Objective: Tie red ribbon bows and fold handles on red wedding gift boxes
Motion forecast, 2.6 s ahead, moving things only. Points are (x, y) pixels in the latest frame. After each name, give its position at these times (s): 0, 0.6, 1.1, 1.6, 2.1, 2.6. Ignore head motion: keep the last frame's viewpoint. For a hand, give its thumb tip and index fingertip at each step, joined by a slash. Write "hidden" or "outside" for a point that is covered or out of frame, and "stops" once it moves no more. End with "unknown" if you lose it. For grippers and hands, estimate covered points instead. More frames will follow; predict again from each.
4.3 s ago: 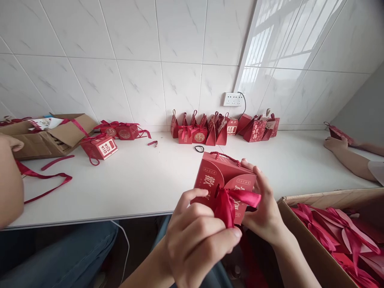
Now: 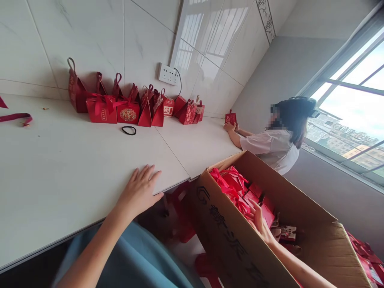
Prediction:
left hand: (158, 190)/(159, 172) (157, 191)/(158, 173) (166, 196)/(159, 172) outside unknown

